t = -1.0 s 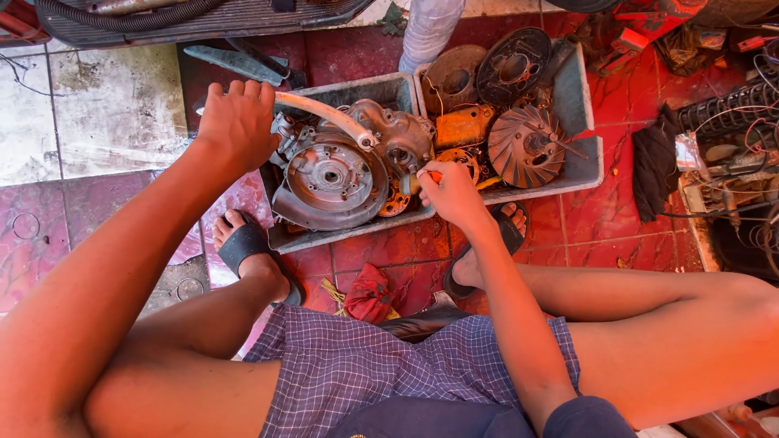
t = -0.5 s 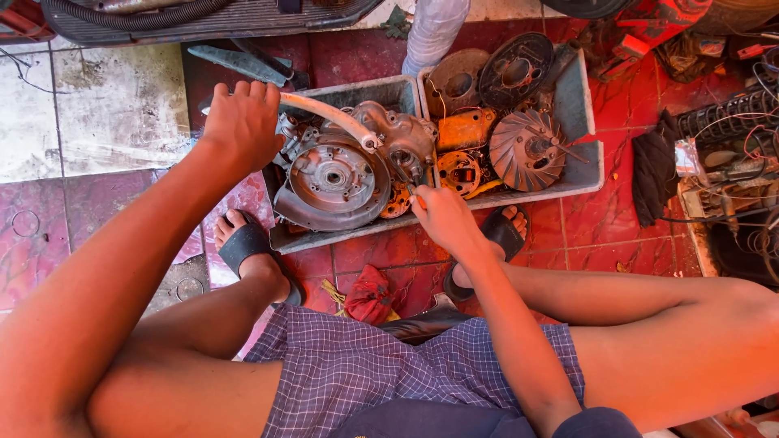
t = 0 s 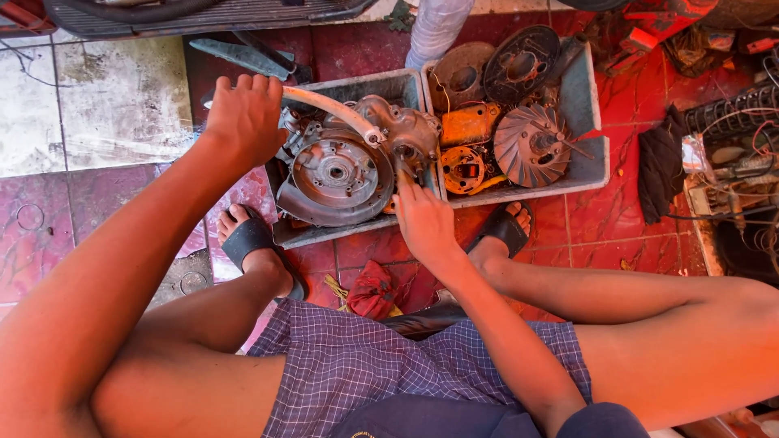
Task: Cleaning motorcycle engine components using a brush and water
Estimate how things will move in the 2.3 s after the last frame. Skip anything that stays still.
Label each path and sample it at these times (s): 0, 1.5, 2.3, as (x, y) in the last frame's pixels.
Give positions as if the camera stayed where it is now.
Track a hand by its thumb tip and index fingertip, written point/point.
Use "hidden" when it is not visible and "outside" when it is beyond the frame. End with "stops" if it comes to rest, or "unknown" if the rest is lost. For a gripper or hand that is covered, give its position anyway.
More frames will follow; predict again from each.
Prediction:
right hand: (397, 197)/(399, 173) (399, 203)/(403, 202) (398, 206)/(405, 201)

